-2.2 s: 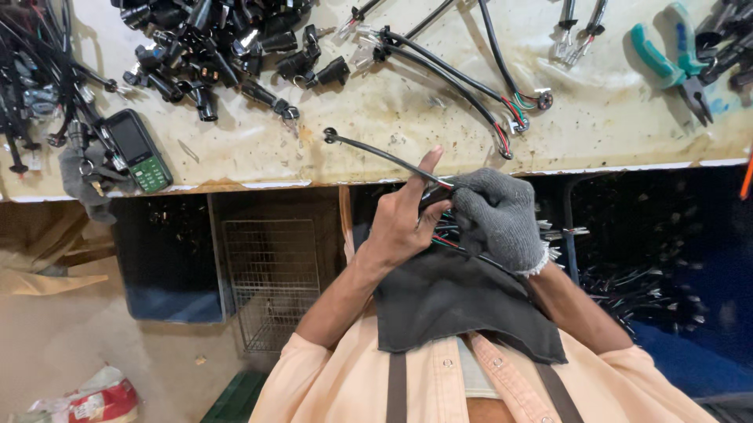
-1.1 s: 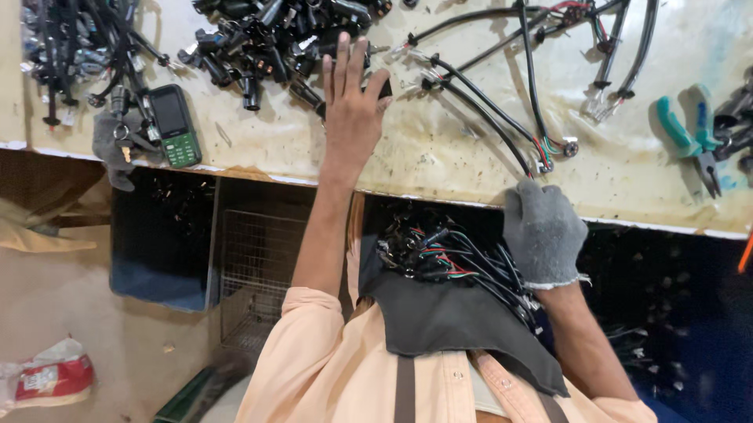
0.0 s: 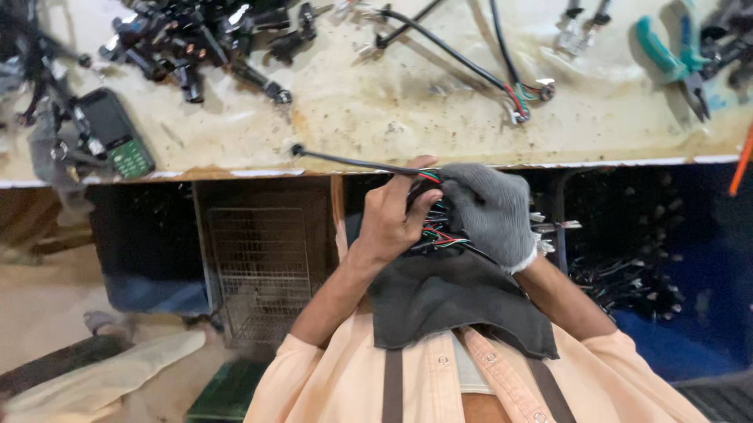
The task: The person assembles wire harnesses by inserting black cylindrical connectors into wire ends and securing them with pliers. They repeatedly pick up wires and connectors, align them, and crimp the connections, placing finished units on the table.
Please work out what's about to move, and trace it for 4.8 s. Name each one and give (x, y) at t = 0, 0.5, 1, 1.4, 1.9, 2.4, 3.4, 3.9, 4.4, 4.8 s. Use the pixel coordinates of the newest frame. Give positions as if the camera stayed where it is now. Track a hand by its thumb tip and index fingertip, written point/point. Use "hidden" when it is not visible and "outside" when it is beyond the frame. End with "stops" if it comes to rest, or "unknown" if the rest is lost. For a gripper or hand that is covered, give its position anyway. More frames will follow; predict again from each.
black sleeved wire harness: (367, 166) (371, 142) (466, 223) hidden hidden hidden hidden hidden hidden hidden
black sleeved wire harness: (459, 56) (459, 56) (459, 56) (449, 43) (438, 98) (405, 119) (413, 54) (413, 54) (419, 98) (376, 117)
black cylindrical connector: (288, 46) (288, 46) (288, 46) (298, 38) (428, 184) (436, 182) (422, 196) (417, 187) (410, 177) (412, 189)
left hand: (442, 194)/(430, 159) (449, 199)/(419, 128) (412, 194)/(410, 170) (308, 43)/(286, 21) (443, 185)/(449, 165) (456, 181)/(461, 178) (412, 173)/(432, 188) (428, 190)/(432, 166) (419, 181)/(433, 161) (430, 186)/(438, 171)
right hand: (451, 184)/(449, 173) (468, 202)/(460, 187) (510, 119)/(519, 108) (527, 103)/(525, 97) (481, 181)/(478, 176) (467, 191)/(462, 188) (437, 200)/(442, 195) (484, 89)/(493, 85) (491, 135)/(499, 126) (447, 198)/(431, 185)

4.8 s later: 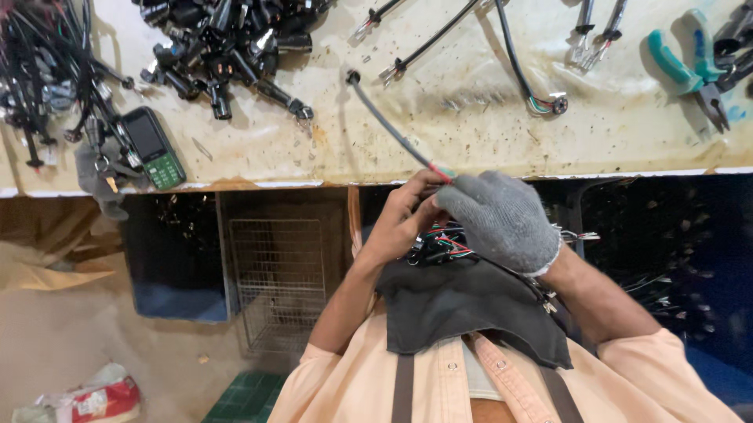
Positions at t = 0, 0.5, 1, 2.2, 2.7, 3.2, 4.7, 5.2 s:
black sleeved wire harness: (394, 132) (401, 150) (407, 140) hidden hidden hidden hidden hidden
black cylindrical connector: (428, 200) (445, 198) (464, 194) hidden hidden hidden hidden hidden
black sleeved wire harness: (511, 49) (511, 49) (511, 49) (504, 37) (476, 79) (392, 160) hidden hidden
black cylindrical connector: (294, 42) (294, 42) (294, 42) (305, 21) (302, 72) (440, 196) hidden hidden
tangled pair of black wire harnesses: (424, 26) (424, 26) (424, 26) (424, 26) (424, 26) (424, 26) outside (475, 102)
left hand: (446, 198)/(454, 183) (461, 204)/(450, 176) (477, 202)/(468, 158) (307, 52)/(312, 28) (336, 66)/(308, 55) (466, 205)/(459, 180) (444, 275)/(443, 265) (334, 18)/outside
right hand: (463, 208)/(447, 196) (472, 193)/(472, 182) (489, 184)/(482, 176) (529, 122)/(544, 115) (548, 121)/(548, 109) (477, 197)/(471, 192) outside (522, 151)/(513, 123)

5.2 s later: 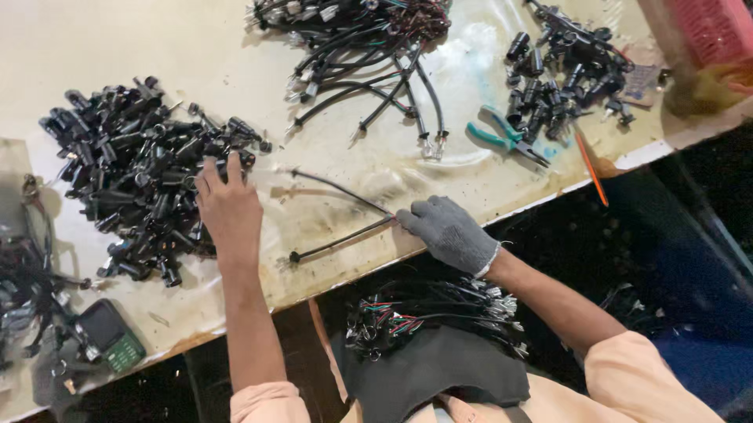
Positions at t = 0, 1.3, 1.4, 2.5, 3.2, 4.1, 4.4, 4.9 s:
tangled pair of black wire harnesses: (344, 215) (326, 231) (328, 234) (331, 235) (346, 185) (351, 216) (345, 222) (353, 224)
black cylindrical connector: (229, 168) (380, 279) (380, 281) (386, 282) hidden hidden hidden hidden
black cylindrical connector: hidden (246, 229) (246, 229) (246, 229) (248, 225) (359, 280) (367, 280) (371, 283)
left hand: (250, 185)/(235, 157) (390, 281)/(396, 269) (393, 279)/(396, 269) (402, 284)/(382, 263) (262, 229)/(239, 226) (363, 274)/(377, 267) (379, 278)/(371, 268) (382, 280)/(380, 271)
right hand: (421, 230)/(403, 213) (410, 270)/(405, 266) (408, 287)/(401, 282) (402, 257)/(396, 245) (405, 224)/(402, 219) (391, 263)/(374, 261) (391, 267)/(388, 255) (396, 273)/(395, 253)

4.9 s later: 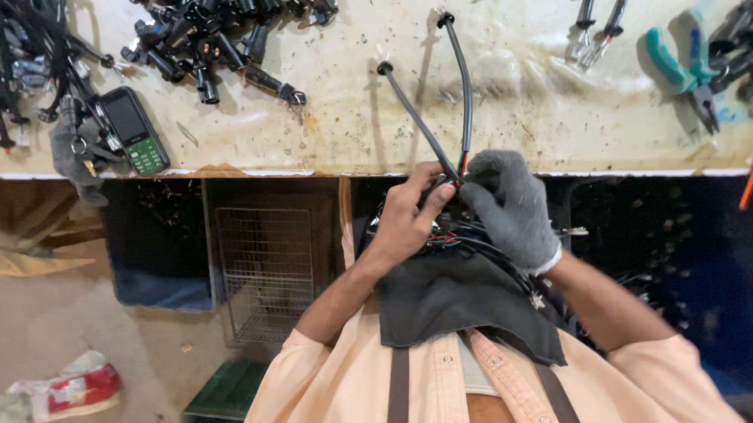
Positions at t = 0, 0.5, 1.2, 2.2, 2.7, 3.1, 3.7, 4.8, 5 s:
tangled pair of black wire harnesses: (442, 108) (428, 109) (521, 259) hidden hidden hidden hidden hidden hidden
black sleeved wire harness: hidden hidden hidden (503, 31) (502, 106) (499, 91) (483, 106) hidden hidden
black sleeved wire harness: hidden hidden hidden outside outside outside outside (419, 0) (407, 26)
black sleeved wire harness: hidden hidden hidden outside outside outside outside (434, 6) (425, 31)
left hand: (447, 188)/(446, 175) (452, 198)/(442, 166) (458, 260)/(469, 241) unknown
right hand: (467, 186)/(477, 163) (468, 193)/(463, 177) (636, 35)/(634, 24) (506, 108)/(506, 97) (490, 180)/(487, 181) (473, 173)/(480, 160) (451, 182)/(452, 186) (511, 30)/(509, 35) (499, 79)/(506, 61)

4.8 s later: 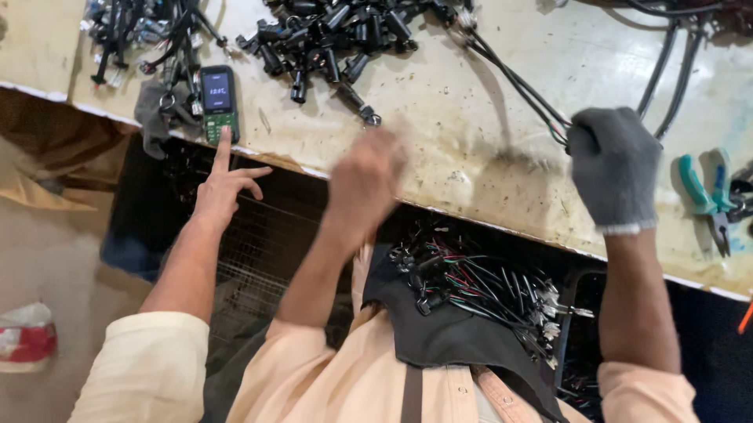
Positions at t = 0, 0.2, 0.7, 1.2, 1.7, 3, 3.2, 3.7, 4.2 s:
black sleeved wire harness: (524, 85) (504, 100) (495, 126) (489, 137) (463, 159) hidden hidden hidden hidden
black sleeved wire harness: (518, 90) (502, 107) (482, 134) (467, 148) (479, 155) (467, 140) (479, 142) (500, 162) (451, 163)
black cylindrical connector: (351, 96) (361, 103) (457, 208) (465, 225) (480, 232) hidden hidden hidden hidden
black cylindrical connector: hidden hidden (384, 70) (384, 70) (384, 70) (378, 60) (386, 73) (476, 226) (474, 233)
left hand: (403, 164)/(399, 143) (373, 100)/(348, 74) (467, 216)/(469, 190) (466, 226)/(476, 219) (483, 246)/(480, 227) (358, 90)/(388, 59) (384, 91)/(394, 68) (474, 229)/(483, 221) (478, 241)/(475, 211)
right hand: (574, 128)/(571, 131) (551, 164)/(561, 151) (535, 202)/(534, 188) (530, 194)/(535, 180) (497, 237)/(506, 226) (530, 189)/(530, 160) (535, 188)/(542, 158) (517, 235)/(518, 216) (492, 237)/(493, 226)

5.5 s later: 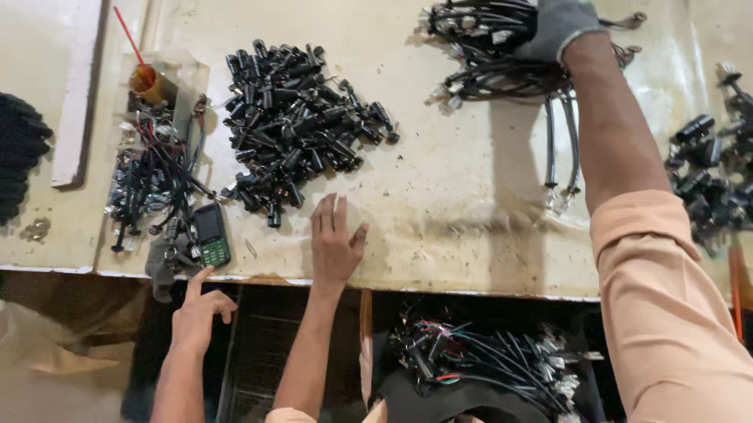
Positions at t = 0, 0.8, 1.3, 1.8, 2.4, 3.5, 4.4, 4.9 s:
teal-handled pliers: (645, 228) (645, 228) (645, 228) (642, 224) hidden (490, 196) (505, 273) (567, 313)
black cylindrical connector: hidden (254, 190) (317, 206) (298, 227) (310, 236) (314, 234) (437, 316) (444, 322)
black sleeved wire harness: hidden hidden hidden hidden hidden hidden (448, 208) (402, 259)
left hand: (369, 219)/(347, 194) (277, 180)/(245, 166) (340, 203)/(323, 191) (296, 226)/(294, 209) (317, 227)/(305, 219) (322, 227)/(308, 214) (442, 313)/(453, 304) (454, 322)/(454, 305)

